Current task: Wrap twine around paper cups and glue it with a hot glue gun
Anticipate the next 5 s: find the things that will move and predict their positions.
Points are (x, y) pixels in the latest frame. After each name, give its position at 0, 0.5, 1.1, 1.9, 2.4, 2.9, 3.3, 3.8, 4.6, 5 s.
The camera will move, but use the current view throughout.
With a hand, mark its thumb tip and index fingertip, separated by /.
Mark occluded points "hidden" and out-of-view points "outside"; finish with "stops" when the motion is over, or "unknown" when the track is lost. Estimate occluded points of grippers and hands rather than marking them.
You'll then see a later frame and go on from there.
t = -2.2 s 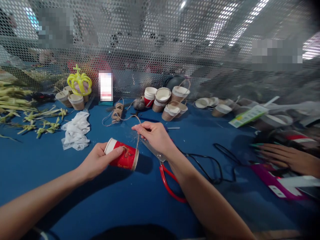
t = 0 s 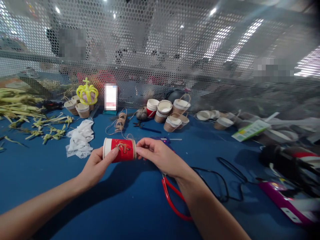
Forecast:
red paper cup: (121, 150) (120, 150) (120, 150) (118, 150) (118, 150) (120, 153) (120, 153) (119, 152) (120, 155) (123, 157)
strand of jute twine: (133, 139) (135, 142) (135, 143) (136, 145) (136, 145) (139, 151) (135, 152) (133, 151) (133, 156) (134, 155)
right hand: (136, 148)/(135, 151) (142, 142)/(140, 147) (142, 142)/(140, 145) (144, 144)/(144, 146) (141, 145)/(142, 147) (148, 154)/(148, 156) (142, 158)/(141, 158) (143, 157)/(144, 162) (139, 160)/(142, 171) (140, 160)/(137, 162)

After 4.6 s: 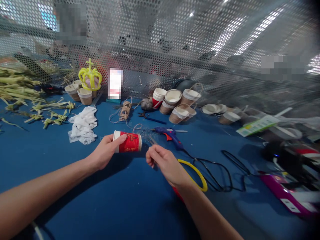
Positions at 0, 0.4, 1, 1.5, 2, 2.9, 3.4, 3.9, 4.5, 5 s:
red paper cup: (128, 142) (131, 144) (128, 153) (128, 149) (128, 148) (123, 146) stops
blue hot glue gun: (169, 134) (169, 134) (169, 134) (169, 134) (169, 134) (171, 134) (164, 149) (159, 154) (160, 155) (159, 157)
strand of jute twine: (143, 143) (144, 142) (142, 153) (123, 132) (115, 127) stops
left hand: (128, 134)/(132, 137) (132, 139)/(137, 141) (131, 136)/(134, 146) (135, 150)/(135, 157) (133, 142)/(130, 149) (129, 139)/(125, 145) (126, 137)/(124, 143) (128, 136)/(125, 144) (128, 138)/(126, 146) (128, 139)/(126, 147)
right hand: (148, 147)/(151, 159) (150, 148)/(146, 150) (146, 162)/(147, 168) (139, 147)/(127, 142) (162, 125)/(156, 127) (162, 144)/(165, 152) (155, 155)/(152, 156) (160, 166)/(153, 164) (159, 162)/(155, 165) (165, 163)/(155, 164)

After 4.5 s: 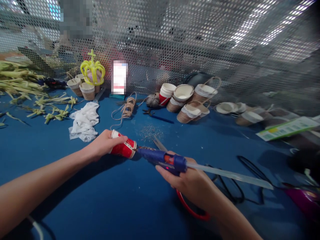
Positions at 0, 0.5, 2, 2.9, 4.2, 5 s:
blue hot glue gun: (165, 161) (163, 162) (164, 153) (164, 154) (163, 164) (163, 163)
right hand: (163, 167)/(158, 169) (170, 168)/(158, 168) (160, 159)/(163, 170) (160, 161)/(156, 164) (174, 171)/(155, 168) (171, 169)/(155, 168)

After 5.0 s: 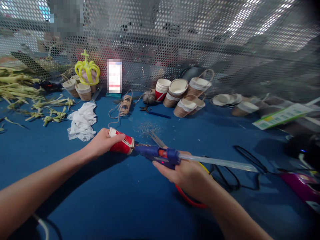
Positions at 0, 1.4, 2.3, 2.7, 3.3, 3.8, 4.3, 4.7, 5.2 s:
red paper cup: (122, 142) (123, 143) (123, 140) (125, 132) (131, 166) (132, 172) (128, 171) stops
blue hot glue gun: (160, 156) (162, 147) (172, 133) (169, 121) (170, 141) stops
strand of jute twine: (112, 123) (112, 123) (112, 123) (112, 123) (122, 136) (125, 150) (140, 148) (147, 148) (146, 146)
left hand: (126, 136)/(125, 144) (128, 139)/(124, 148) (128, 135)/(121, 143) (130, 127)/(127, 134) (135, 171)/(123, 181) (136, 175)/(119, 183) (133, 165)/(119, 175) (134, 161)/(129, 166) (133, 160)/(128, 169)
right hand: (168, 162)/(153, 162) (156, 153)/(156, 160) (164, 141)/(167, 145) (166, 123)/(169, 131) (120, 154)/(117, 155) (128, 150)/(127, 165) (138, 147)/(137, 146) (147, 140)/(148, 139) (145, 137)/(145, 137)

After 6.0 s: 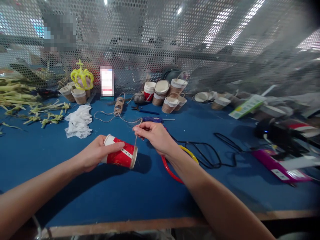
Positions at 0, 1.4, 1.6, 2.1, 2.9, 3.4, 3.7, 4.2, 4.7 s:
red paper cup: (121, 153) (120, 149) (117, 143) (115, 141) (116, 142) (116, 141) (115, 142) (116, 138) (115, 138)
strand of jute twine: (137, 136) (134, 130) (130, 130) (124, 129) (126, 129) (125, 128) (125, 129) (124, 127) (113, 123)
left hand: (126, 145)/(123, 151) (123, 141)/(121, 147) (119, 132)/(118, 139) (115, 128)/(118, 135) (119, 130)/(123, 137) (117, 128)/(118, 137) (117, 129)/(119, 138) (117, 129)/(122, 137) (115, 126)/(123, 131)
right hand: (133, 129)/(134, 131) (128, 135)/(129, 139) (132, 133)/(133, 136) (128, 138)/(127, 141) (131, 141)/(129, 144) (129, 142)/(127, 143) (130, 143)/(128, 144) (129, 138)/(130, 140) (130, 140)/(133, 143)

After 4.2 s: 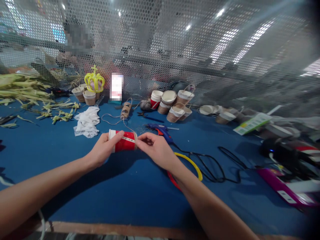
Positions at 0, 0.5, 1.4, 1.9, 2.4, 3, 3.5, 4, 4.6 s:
red paper cup: (123, 141) (124, 140) (128, 155) (127, 161) (126, 148) (124, 147) stops
blue hot glue gun: (161, 130) (161, 130) (161, 130) (161, 130) (161, 130) (165, 127) (161, 150) (160, 154) (159, 156)
strand of jute twine: (133, 131) (125, 126) (126, 137) (124, 138) (121, 130) stops
left hand: (126, 133)/(129, 140) (125, 129)/(132, 135) (132, 150)/(130, 157) (133, 150)/(129, 158) (130, 147)/(131, 153) (128, 143)/(128, 149) (128, 141)/(128, 146) (127, 139)/(127, 145) (127, 138)/(127, 145)
right hand: (137, 142)/(136, 144) (138, 144)/(140, 147) (143, 146)/(130, 141) (135, 151)/(127, 143) (161, 134)/(162, 132) (160, 136)/(161, 139) (156, 158)/(165, 170) (155, 160)/(166, 173) (155, 162)/(162, 169)

